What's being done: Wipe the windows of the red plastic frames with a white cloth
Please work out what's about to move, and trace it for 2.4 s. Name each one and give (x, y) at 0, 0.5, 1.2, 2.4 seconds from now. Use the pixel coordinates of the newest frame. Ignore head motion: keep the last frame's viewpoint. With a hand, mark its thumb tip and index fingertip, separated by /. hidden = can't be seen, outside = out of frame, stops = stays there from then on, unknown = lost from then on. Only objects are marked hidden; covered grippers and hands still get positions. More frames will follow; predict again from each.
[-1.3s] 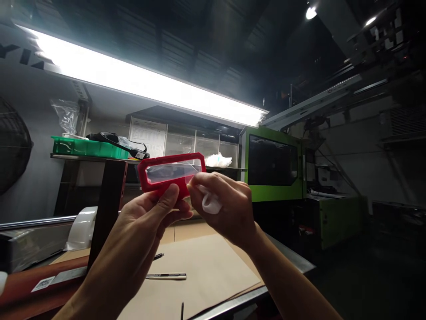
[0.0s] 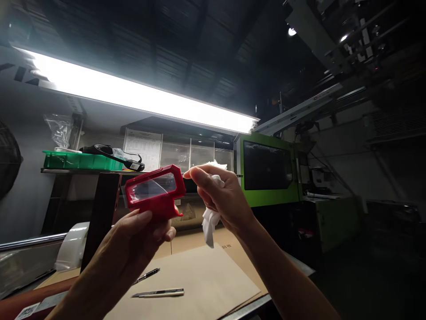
red plastic frame with clear window: (155, 190) (160, 192) (170, 166) (164, 147)
white cloth: (212, 212) (212, 211) (192, 227) (187, 213)
left hand: (157, 207)/(163, 205) (157, 209)/(164, 207) (168, 186)/(179, 185) (166, 163)/(172, 151)
right hand: (189, 173)/(187, 179) (184, 179)/(189, 179) (193, 162)/(196, 180) (177, 168)/(191, 171)

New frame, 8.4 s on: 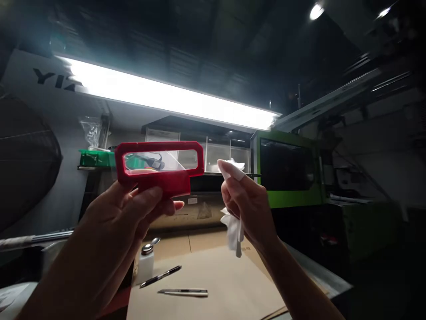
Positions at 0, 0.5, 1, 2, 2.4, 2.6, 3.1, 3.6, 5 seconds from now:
red plastic frame with clear window: (160, 164) (218, 139) (219, 139) (229, 138) (222, 139) (223, 142) (221, 143) (217, 147) (209, 154)
white cloth: (233, 220) (292, 158) (282, 148) (286, 232) (273, 223) (273, 224) (262, 221) (262, 223) (243, 194)
left hand: (168, 181)/(166, 175) (232, 161)/(218, 153) (230, 153)/(223, 152) (245, 156)/(245, 155) (240, 147)/(249, 154) (236, 152)/(246, 151) (231, 154)/(238, 159) (230, 157)/(236, 162) (225, 180)/(202, 160)
right hand: (226, 182)/(216, 163) (289, 169)/(272, 140) (286, 156)/(265, 138) (276, 145)/(268, 148) (258, 146)/(253, 163) (263, 145)/(249, 149) (264, 151)/(259, 161) (262, 148)/(252, 159) (248, 204)/(229, 198)

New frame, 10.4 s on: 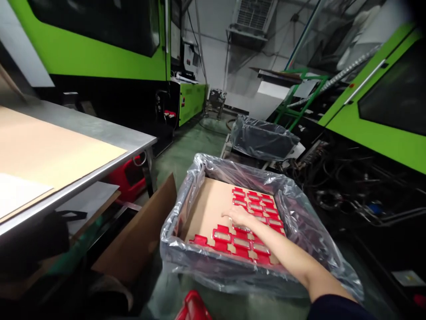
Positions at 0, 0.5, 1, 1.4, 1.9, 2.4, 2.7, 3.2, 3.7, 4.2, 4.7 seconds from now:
red plastic frame with clear window: (222, 235) (219, 222) outside hidden hidden hidden hidden hidden hidden hidden hidden
right hand: (227, 204)/(225, 205) (221, 204)/(220, 202) outside/(26, 230) unknown

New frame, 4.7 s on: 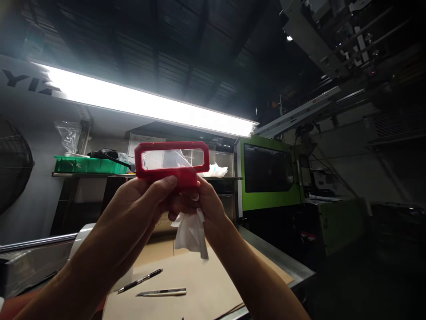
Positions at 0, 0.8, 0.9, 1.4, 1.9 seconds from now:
red plastic frame with clear window: (172, 162) (167, 158) (166, 158) (149, 174) (134, 202)
white cloth: (191, 231) (186, 228) (186, 227) (215, 231) (181, 241)
left hand: (183, 178)/(182, 196) (178, 171)/(177, 183) (177, 171)/(177, 182) (156, 183)/(157, 185) (135, 221)/(138, 220)
right hand: (183, 172)/(194, 189) (175, 172)/(188, 186) (173, 173)/(187, 188) (216, 184)/(209, 188) (173, 229)/(163, 192)

